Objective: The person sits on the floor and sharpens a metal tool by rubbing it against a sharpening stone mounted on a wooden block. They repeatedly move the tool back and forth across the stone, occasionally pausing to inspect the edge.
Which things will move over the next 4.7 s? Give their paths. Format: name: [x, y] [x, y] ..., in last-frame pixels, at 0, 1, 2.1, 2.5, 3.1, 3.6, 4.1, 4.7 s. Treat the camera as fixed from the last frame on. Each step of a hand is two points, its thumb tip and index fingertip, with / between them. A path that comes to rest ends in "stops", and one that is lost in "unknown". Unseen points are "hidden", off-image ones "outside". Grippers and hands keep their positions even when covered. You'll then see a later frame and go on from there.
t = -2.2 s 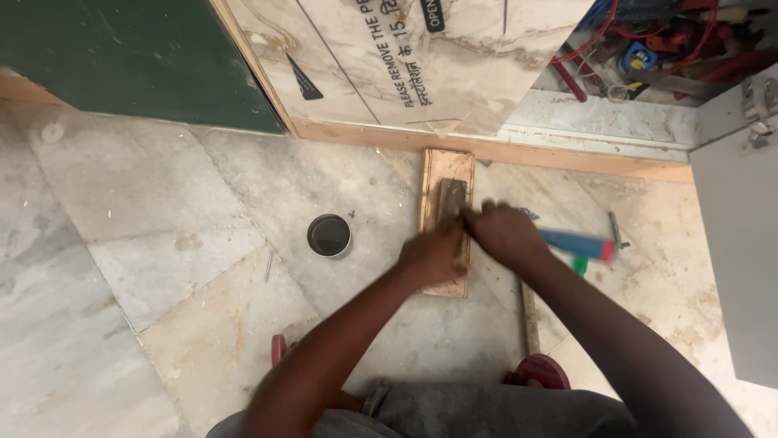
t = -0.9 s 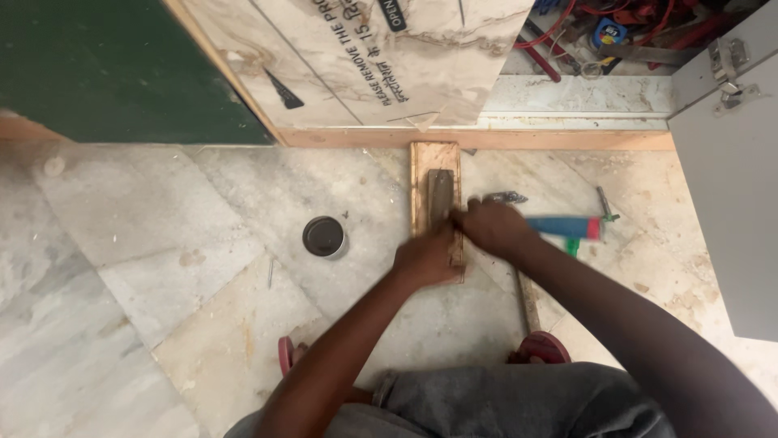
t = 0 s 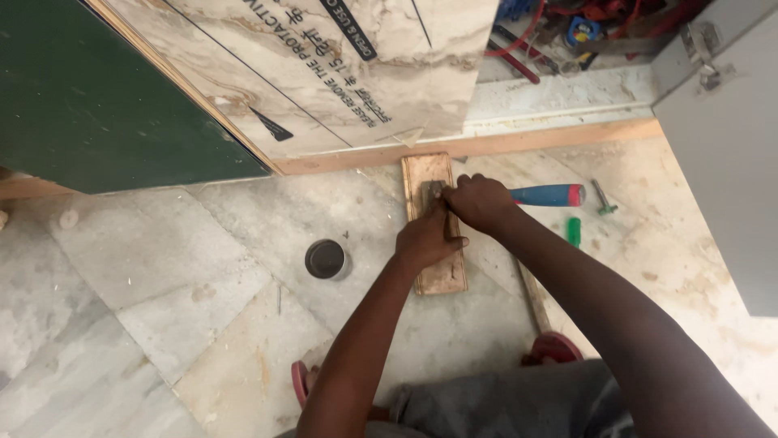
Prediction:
chisel with blue and red handle: [523, 196] [522, 197] [530, 211] [530, 195] [529, 204] [531, 205] [534, 200] [541, 224]
left hand: [466, 243]/[442, 191] [467, 250]/[443, 200] [468, 262]/[450, 213] [475, 254]/[449, 209] [476, 251]/[449, 206] [477, 250]/[446, 202] [475, 246]/[448, 201] [475, 274]/[456, 224]
right hand: [452, 202]/[454, 197] [452, 205]/[451, 201] [449, 220]/[450, 213] [449, 214]/[446, 203] [450, 212]/[448, 199] [453, 213]/[449, 202] [457, 214]/[452, 202] [460, 231]/[459, 221]

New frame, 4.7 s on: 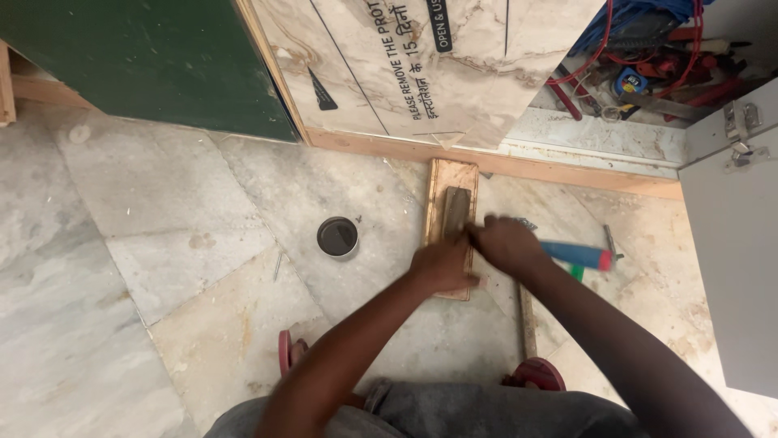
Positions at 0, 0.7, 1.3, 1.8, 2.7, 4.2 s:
chisel with blue and red handle: [552, 249] [556, 263] [549, 240] [552, 235] [475, 294] [425, 216]
left hand: [479, 284]/[468, 233] [473, 303]/[463, 240] [475, 276]/[461, 219] [475, 277]/[462, 219] [454, 274]/[449, 272] [182, 206]/[193, 183]
right hand: [472, 240]/[472, 231] [474, 255]/[468, 240] [470, 231]/[468, 220] [474, 229]/[470, 216] [498, 258]/[459, 265] [369, 243]/[366, 232]

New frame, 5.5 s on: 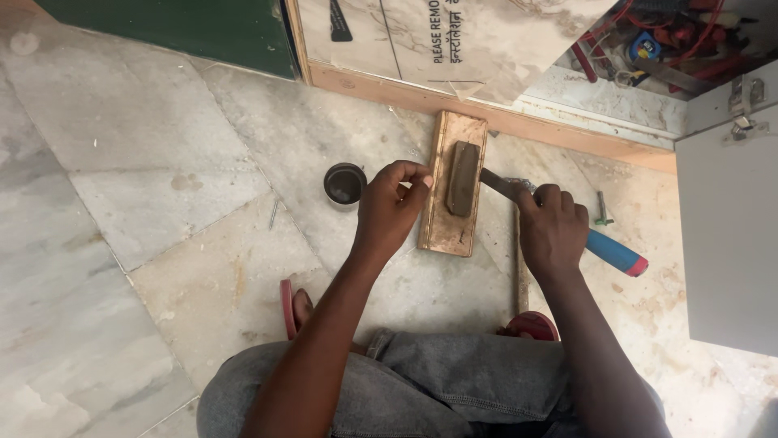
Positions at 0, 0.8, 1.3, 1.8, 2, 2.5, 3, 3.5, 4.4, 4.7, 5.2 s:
chisel with blue and red handle: [591, 240] [577, 244] [578, 206] [567, 173] [575, 208] [573, 218] [570, 219] [568, 230] [559, 207] [556, 186] [558, 185]
left hand: [429, 179]/[427, 176] [481, 264]/[475, 210] [493, 246]/[477, 195] [490, 216]/[476, 166] [491, 259]/[477, 203] [488, 262]/[474, 207] [481, 263]/[471, 206] [480, 271]/[473, 214] [479, 248]/[474, 188] [487, 218]/[477, 164] [492, 216]/[482, 163]
right hand: [531, 206]/[517, 188] [491, 218]/[489, 196] [490, 205]/[480, 188] [487, 174]/[481, 165] [489, 203]/[482, 195] [488, 209]/[482, 196] [486, 208]/[480, 193] [487, 217]/[481, 200] [486, 201]/[479, 189] [488, 173]/[486, 165] [491, 173]/[487, 165]

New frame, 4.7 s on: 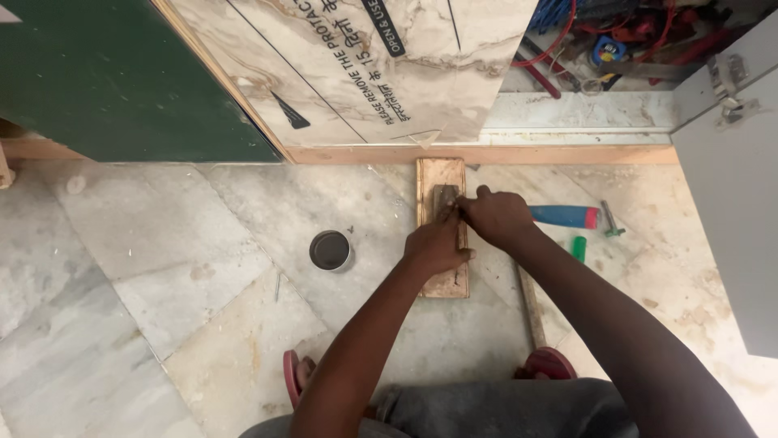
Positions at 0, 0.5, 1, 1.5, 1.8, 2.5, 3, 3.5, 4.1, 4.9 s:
chisel with blue and red handle: [540, 214] [541, 213] [541, 219] [539, 222] [546, 259] [537, 212] [536, 212] [537, 207] [546, 219] [539, 217]
left hand: [472, 257]/[455, 203] [477, 255]/[459, 201] [477, 256]/[460, 204] [470, 262]/[457, 210] [467, 304]/[452, 243] [473, 254]/[457, 203] [475, 251]/[458, 200] [473, 253]/[456, 206] [476, 264]/[465, 215] [471, 271]/[460, 220]
right hand: [464, 213]/[463, 203] [467, 212]/[464, 203] [473, 213]/[470, 207] [470, 219]/[469, 211] [470, 252]/[463, 238] [466, 212]/[466, 206] [465, 209]/[468, 204] [466, 208]/[465, 202] [463, 226]/[463, 215] [464, 222]/[464, 216]

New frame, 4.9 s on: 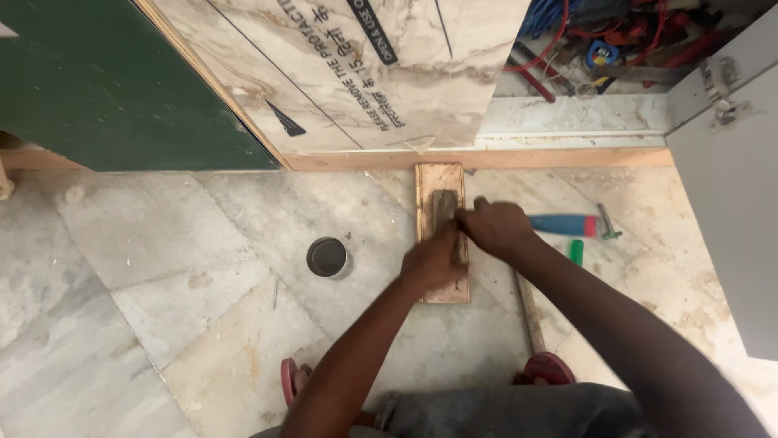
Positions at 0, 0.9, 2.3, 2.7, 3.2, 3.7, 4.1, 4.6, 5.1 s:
chisel with blue and red handle: [540, 223] [549, 245] [547, 243] [542, 212] [546, 208] [542, 211] [544, 230] [550, 231] [556, 240]
left hand: [471, 276]/[461, 225] [473, 300]/[461, 238] [468, 290]/[459, 228] [476, 254]/[463, 198] [480, 251]/[466, 200] [483, 255]/[463, 212] [481, 275]/[460, 220] [479, 273]/[462, 214] [480, 284]/[463, 228]
right hand: [465, 227]/[465, 220] [476, 249]/[468, 240] [473, 241]/[469, 232] [472, 211]/[470, 204] [470, 206]/[471, 195] [469, 215]/[471, 207] [470, 227]/[470, 220] [475, 223]/[473, 216] [476, 233]/[469, 222]

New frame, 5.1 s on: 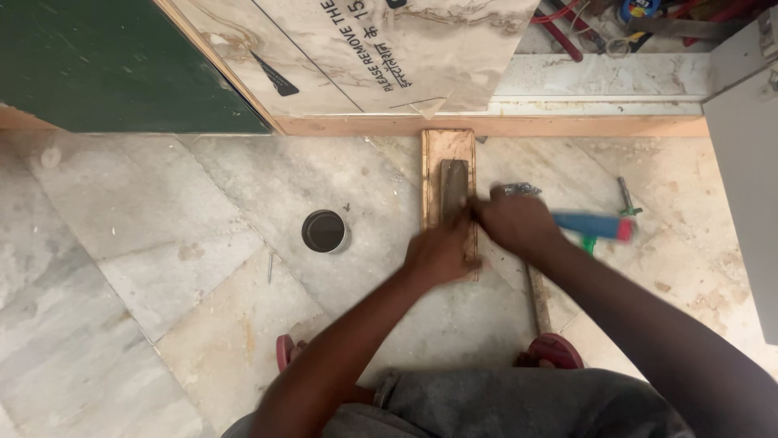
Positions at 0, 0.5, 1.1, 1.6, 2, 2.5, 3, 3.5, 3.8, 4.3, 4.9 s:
chisel with blue and red handle: [564, 220] [564, 223] [559, 209] [557, 217] [564, 248] [561, 256] [562, 244] [564, 244] [554, 194] stops
left hand: [483, 266]/[466, 206] [473, 275]/[463, 209] [473, 251]/[464, 195] [467, 254]/[462, 202] [467, 287]/[462, 225] [464, 288]/[462, 225] [462, 282]/[463, 221] [463, 286]/[465, 228] [470, 229]/[464, 179] [470, 227]/[465, 176] [467, 234]/[462, 184]
right hand: [479, 212]/[472, 201] [475, 222]/[475, 212] [471, 203]/[473, 192] [470, 208]/[472, 197] [477, 239]/[469, 221] [474, 238]/[471, 221] [474, 231]/[472, 218] [479, 236]/[473, 221] [471, 186]/[475, 176] [472, 182]/[475, 173] [472, 189]/[473, 179]

